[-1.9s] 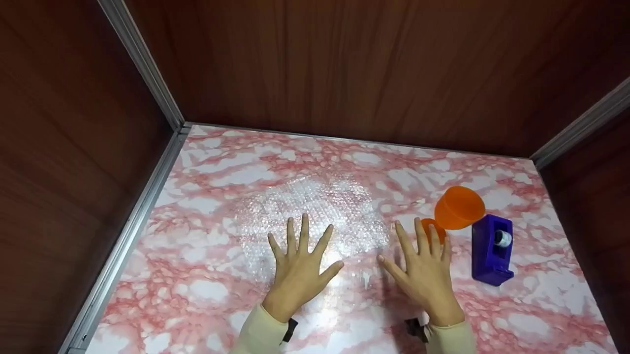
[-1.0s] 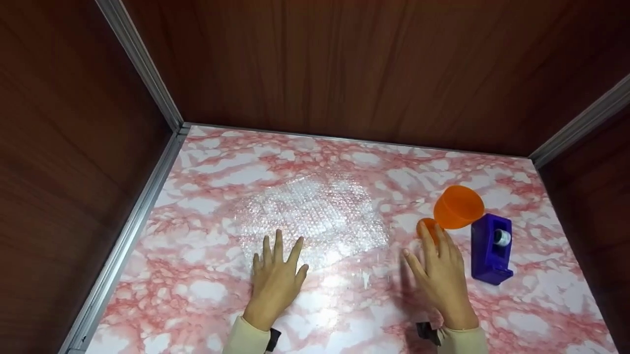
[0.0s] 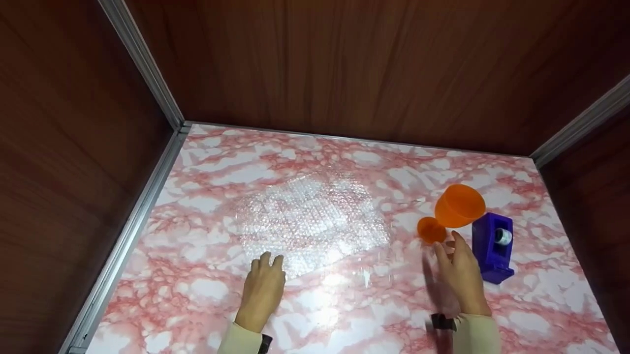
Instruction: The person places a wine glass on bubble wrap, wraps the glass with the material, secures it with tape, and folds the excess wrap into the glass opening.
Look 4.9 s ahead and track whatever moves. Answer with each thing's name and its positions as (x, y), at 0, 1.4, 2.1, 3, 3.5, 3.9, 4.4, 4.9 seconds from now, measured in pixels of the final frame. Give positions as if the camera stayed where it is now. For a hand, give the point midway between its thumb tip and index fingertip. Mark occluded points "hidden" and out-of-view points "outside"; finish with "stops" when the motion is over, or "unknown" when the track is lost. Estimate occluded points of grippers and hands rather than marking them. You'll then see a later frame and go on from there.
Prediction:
orange plastic wine glass: (453, 211) (455, 212) (462, 220) (460, 231) (461, 232) (459, 233) (457, 234) (455, 227)
clear bubble wrap sheet: (313, 222) (313, 222) (315, 223) (333, 231) (344, 236) (355, 241) (364, 247) (366, 246)
left hand: (288, 263) (287, 262) (288, 262) (297, 261) (307, 260) (315, 260) (322, 262) (323, 263)
right hand: (448, 233) (447, 221) (452, 231) (450, 241) (448, 242) (448, 243) (444, 245) (441, 244)

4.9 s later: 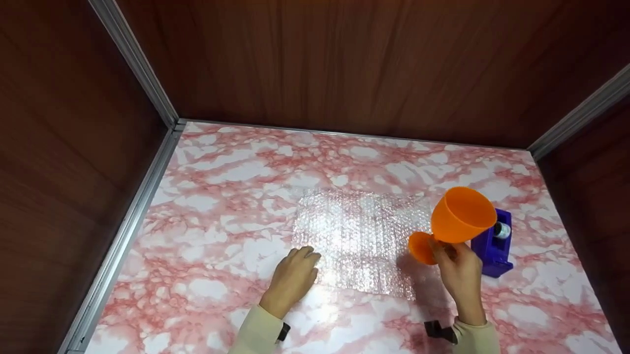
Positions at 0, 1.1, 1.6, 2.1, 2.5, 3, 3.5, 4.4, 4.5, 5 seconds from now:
orange plastic wine glass: (455, 222) (392, 214) (346, 218) (320, 226) (309, 231) (307, 233) (308, 233) stops
left hand: (322, 261) (304, 258) (298, 257) (292, 256) (290, 256) (293, 250) (300, 220) (305, 219) stops
right hand: (440, 240) (385, 243) (344, 247) (322, 253) (312, 257) (308, 257) (309, 257) (321, 231) (322, 231) (329, 229)

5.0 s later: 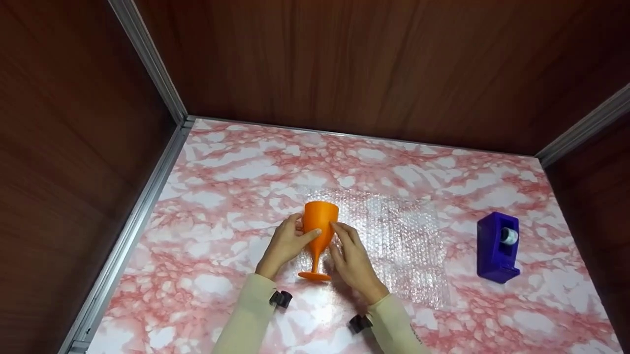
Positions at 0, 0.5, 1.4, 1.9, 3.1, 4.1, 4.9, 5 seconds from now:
orange plastic wine glass: (319, 232) (321, 232) (328, 233) (329, 233) (332, 234) stops
left hand: (316, 217) (318, 217) (316, 219) (320, 218) (324, 216) stops
right hand: (336, 229) (339, 228) (347, 228) stops

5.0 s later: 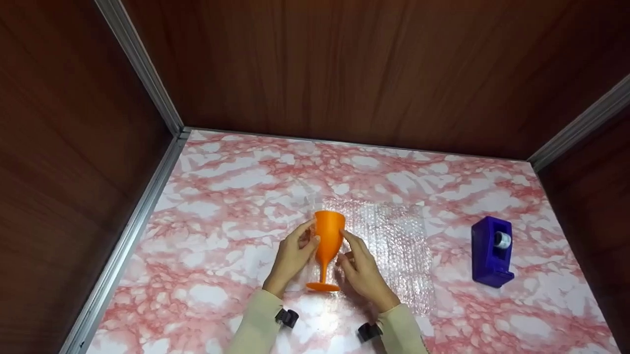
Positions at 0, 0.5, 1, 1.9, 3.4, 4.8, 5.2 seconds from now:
left hand: (323, 223) (326, 225) (325, 226) (327, 226) (333, 227) (341, 228) (342, 229)

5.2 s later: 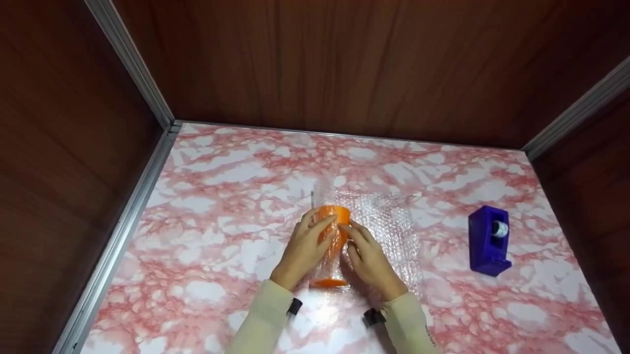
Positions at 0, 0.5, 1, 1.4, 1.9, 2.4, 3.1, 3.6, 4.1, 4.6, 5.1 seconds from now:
left hand: (340, 221) (338, 220) (328, 219) (331, 218) (331, 218) (330, 219) (331, 218) (323, 219) stops

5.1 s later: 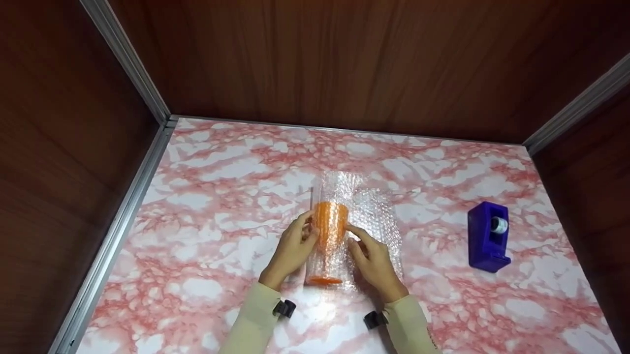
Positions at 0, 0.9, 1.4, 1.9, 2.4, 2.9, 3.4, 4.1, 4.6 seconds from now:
left hand: (322, 216) (325, 219) (327, 219) (325, 217) (327, 218) (330, 218) (333, 220) (340, 219) (340, 220)

